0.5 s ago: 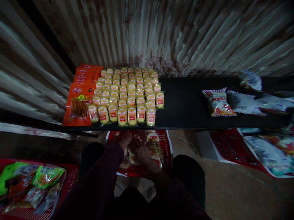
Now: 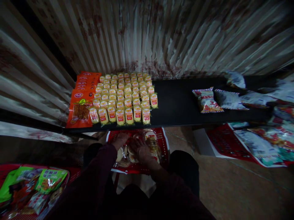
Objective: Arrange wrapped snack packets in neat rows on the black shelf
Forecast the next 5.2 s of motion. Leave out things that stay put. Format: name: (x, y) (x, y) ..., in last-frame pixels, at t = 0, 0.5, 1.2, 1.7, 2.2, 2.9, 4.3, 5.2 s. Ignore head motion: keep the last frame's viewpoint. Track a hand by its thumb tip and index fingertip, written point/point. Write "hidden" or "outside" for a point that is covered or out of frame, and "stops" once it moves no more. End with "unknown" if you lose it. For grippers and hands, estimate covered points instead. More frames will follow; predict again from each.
left hand: (130, 136)/(129, 137) (130, 137)/(130, 134) (144, 151)/(143, 142) (144, 148)/(143, 141) (150, 151)/(148, 141) (147, 150)/(145, 143) (150, 149)/(149, 145) (148, 148)/(146, 146)
right hand: (134, 151)/(132, 144) (146, 149)/(148, 141) (151, 147)/(150, 141) (150, 146)/(150, 140) (152, 148)/(148, 140) (153, 148)/(150, 141) (151, 148)/(150, 141) (154, 150)/(151, 144)

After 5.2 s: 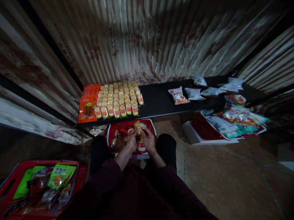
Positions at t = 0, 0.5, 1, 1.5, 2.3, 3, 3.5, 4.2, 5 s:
yellow wrapped cake with red label: (138, 128) (139, 128) (140, 126) (142, 126) (144, 126) (147, 116) (147, 108) (143, 102) (142, 101)
left hand: (138, 131)/(137, 130) (139, 132)/(138, 131) (141, 130)/(139, 129) (141, 131)/(140, 128) (143, 132)/(143, 127) (145, 125)/(146, 118) (145, 117)/(146, 110) (146, 111)/(149, 106) (147, 109)/(146, 104)
right hand: (142, 131)/(141, 128) (143, 131)/(140, 129) (143, 130)/(142, 125) (142, 130)/(143, 126) (146, 129)/(147, 125) (150, 120)/(149, 117) (149, 113)/(148, 110) (146, 106)/(146, 104) (145, 103)/(144, 102)

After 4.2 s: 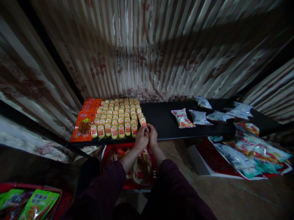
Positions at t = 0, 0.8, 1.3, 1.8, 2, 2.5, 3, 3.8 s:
left hand: (146, 134)/(150, 128) (147, 131)/(147, 125) (148, 130)/(147, 125) (147, 130)/(144, 124) (148, 130)/(145, 123) (147, 129)/(143, 123) (149, 131)/(145, 124) (149, 149)/(149, 143)
right hand: (146, 127)/(146, 125) (145, 124)/(145, 122) (146, 117)/(144, 115) (146, 116)/(143, 114) (146, 114)/(144, 113) (146, 114)/(143, 112) (149, 115)/(146, 114) (149, 130)/(145, 129)

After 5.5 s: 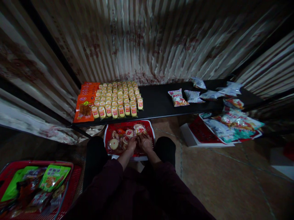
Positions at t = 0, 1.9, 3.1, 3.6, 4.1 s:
left hand: (136, 143)/(138, 136) (133, 133)/(132, 132) (138, 139)/(135, 136) unknown
right hand: (139, 139)/(138, 136) (141, 134)/(141, 130) (140, 136)/(141, 135) stops

